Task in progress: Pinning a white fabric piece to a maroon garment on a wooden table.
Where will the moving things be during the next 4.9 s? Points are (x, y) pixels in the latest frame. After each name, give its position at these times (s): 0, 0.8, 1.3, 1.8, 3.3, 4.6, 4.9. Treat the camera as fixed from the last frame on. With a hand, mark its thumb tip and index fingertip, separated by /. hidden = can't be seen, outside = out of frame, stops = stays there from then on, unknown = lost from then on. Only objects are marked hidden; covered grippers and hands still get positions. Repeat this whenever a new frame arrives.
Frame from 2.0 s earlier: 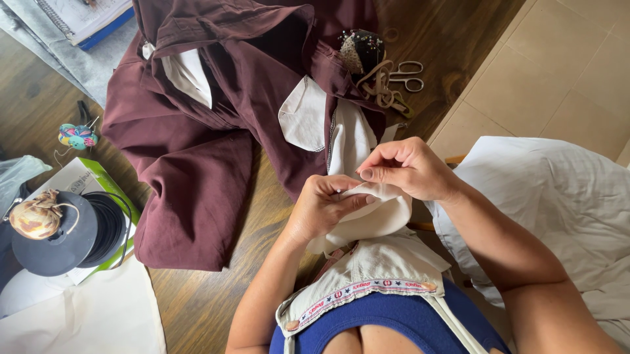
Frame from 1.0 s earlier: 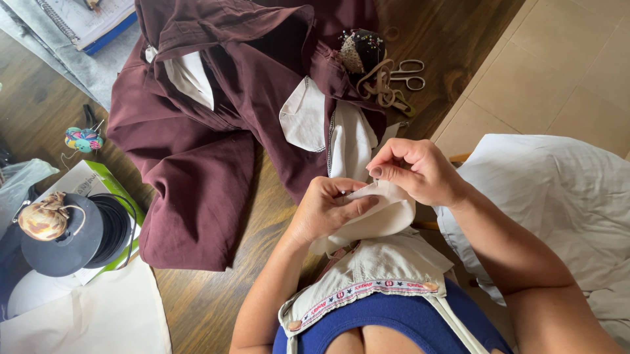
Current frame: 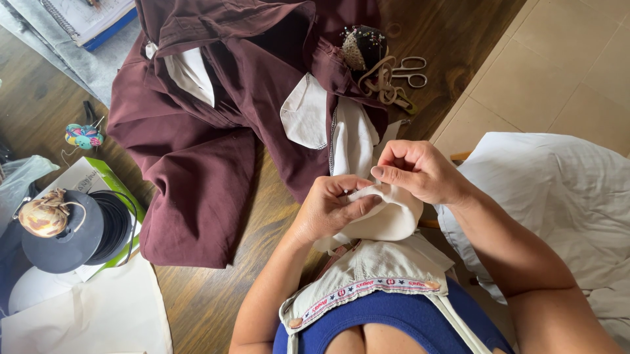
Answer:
white fabric piece: (388, 216) (352, 197) (346, 208) (327, 195) (321, 217) (343, 226) (348, 221)
maroon trousers: (246, 101) (246, 101) (246, 101) (246, 101) (226, 111) (235, 123) (233, 126)
left hand: (383, 202)/(383, 197) (344, 149)/(349, 145) (348, 137)/(352, 134) (295, 125)/(298, 125) (299, 182)/(301, 176) (339, 197)/(339, 190) (329, 184)/(325, 177)
right hand: (374, 169)/(381, 179) (368, 229)/(373, 218) (362, 164)/(356, 148) (337, 175)/(345, 166) (358, 174)/(355, 172) (367, 171)/(375, 174) (373, 187)/(374, 198)

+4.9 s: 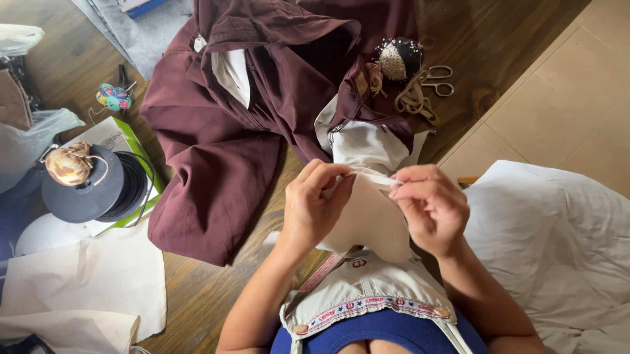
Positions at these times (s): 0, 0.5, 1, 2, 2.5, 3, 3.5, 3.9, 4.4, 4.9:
white fabric piece: (366, 216) (358, 242) (376, 236) (366, 230) (357, 231) (358, 227) (363, 210) (361, 204) (363, 208) (361, 215)
left hand: (352, 177)/(349, 170) (363, 178)/(368, 170) (377, 174)/(383, 167) (361, 212)/(361, 207) (359, 212)/(359, 203) (361, 196)/(364, 188) (356, 185)/(360, 185) (353, 182)/(356, 184) (356, 185)/(360, 189) (364, 195)/(366, 190)
right hand: (395, 186)/(396, 197) (373, 209)/(376, 210) (381, 204)/(382, 196) (397, 213)/(395, 197) (388, 214)/(389, 210) (385, 204)/(397, 197) (385, 183)/(391, 170) (404, 61)/(409, 46) (407, 49)/(415, 48) (386, 185)/(392, 188)

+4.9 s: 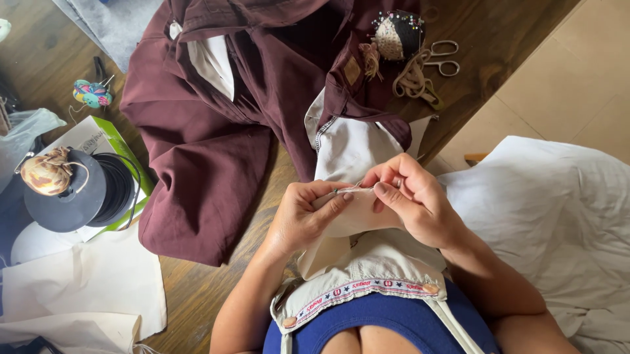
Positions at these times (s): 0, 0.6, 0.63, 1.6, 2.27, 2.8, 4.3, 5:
white fabric piece: (352, 218) (355, 223) (355, 223) (353, 228) (352, 229) (354, 229) (343, 242) (350, 257)
sewing pin: (358, 185) (368, 183) (368, 182) (361, 197) (360, 197) (350, 201) hidden hidden
left hand: (355, 197)/(358, 190) (356, 208)/(354, 199) (358, 208)/(355, 199) (365, 208)/(367, 197) (362, 203)/(359, 200) (368, 212)/(361, 190) (327, 212)/(331, 208) (324, 239)/(329, 233)
right hand: (378, 186)/(384, 189) (384, 204)/(394, 207) (385, 203)/(395, 206) (375, 193)/(380, 196) (379, 192)/(390, 194) (377, 186)/(380, 190) (359, 219)/(346, 206) (357, 154)/(399, 109)

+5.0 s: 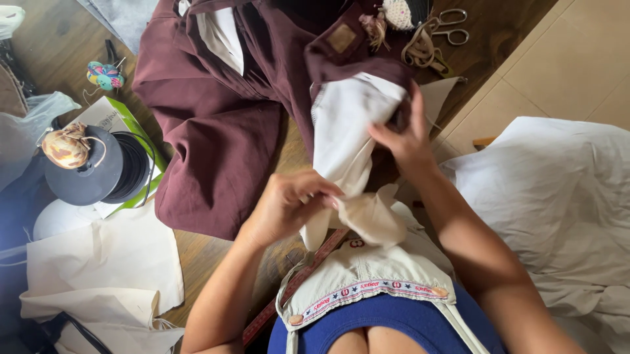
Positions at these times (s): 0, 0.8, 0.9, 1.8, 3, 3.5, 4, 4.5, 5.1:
white fabric piece: (366, 216) (334, 196) (338, 196) (320, 223) (291, 261) (288, 261) (281, 268) (292, 266) (284, 260)
maroon trousers: (268, 77) (234, 88) (235, 89) (232, 107) (224, 118) (220, 123) (216, 129) (221, 130) (222, 132)
black and cream pincushion: (404, 12) (345, 57) (348, 60) (460, 15) stops
left hand: (340, 201)/(344, 195) (284, 183)/(286, 184) (289, 187)/(291, 185) (292, 208)/(285, 207) (259, 243)/(249, 244) (272, 245)/(257, 235) (265, 239)/(262, 233) (269, 245)/(263, 234) (259, 229)/(257, 225)
right hand: (369, 123)/(410, 77) (337, 86)/(331, 15) (345, 87)/(340, 32) (335, 257)/(339, 254) (307, 207)/(306, 203) (292, 209)/(292, 206) (289, 217)/(288, 230) (292, 231)/(294, 231) (288, 214)/(279, 211)

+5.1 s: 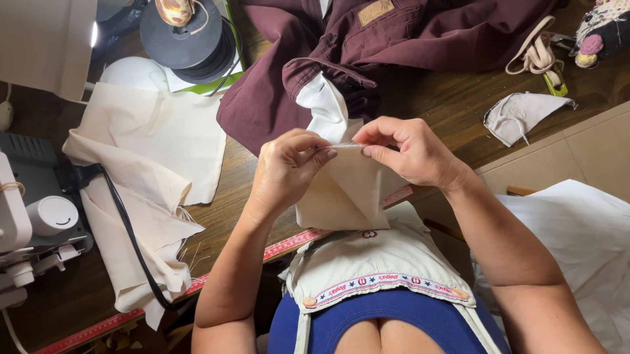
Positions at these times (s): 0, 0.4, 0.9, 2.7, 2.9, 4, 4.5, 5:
white fabric piece: (343, 192) (358, 188) (364, 175) (362, 181) (349, 193) (340, 206) stops
maroon trousers: (345, 37) (364, 26) (360, 18) (347, 27) (343, 31) (337, 38) stops
left hand: (334, 152)/(333, 147) (344, 151)/(343, 146) (342, 153)/(337, 151) (348, 159)/(347, 154) (345, 162)/(346, 159) (346, 171)/(346, 166) stops
right hand: (363, 150)/(357, 144) (372, 146)/(365, 140) (607, 36)/outside unknown

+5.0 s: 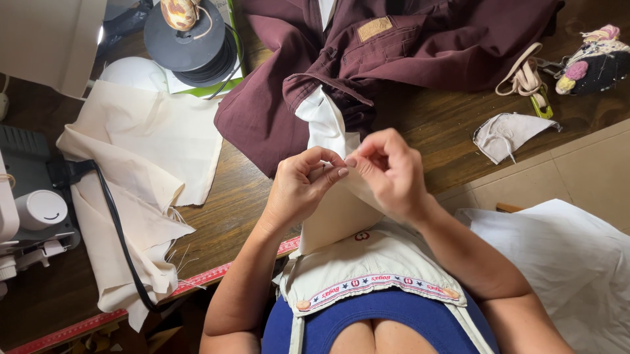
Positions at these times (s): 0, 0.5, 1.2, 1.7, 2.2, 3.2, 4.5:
white fabric piece: (340, 211) (354, 207) (339, 216) (338, 213) (347, 196) (347, 201) (338, 210)
left hand: (345, 173)/(342, 170) (353, 174)/(347, 170) (345, 183)/(340, 172) (327, 175)/(329, 170) (327, 167)/(339, 156) (327, 168)/(331, 159) (332, 188)/(330, 178)
right hand: (353, 151)/(361, 154) (340, 155)/(345, 147) (344, 174)/(342, 175) (351, 185)/(338, 185) (379, 147)/(378, 142) (370, 147)/(366, 152) (367, 197)/(363, 181)

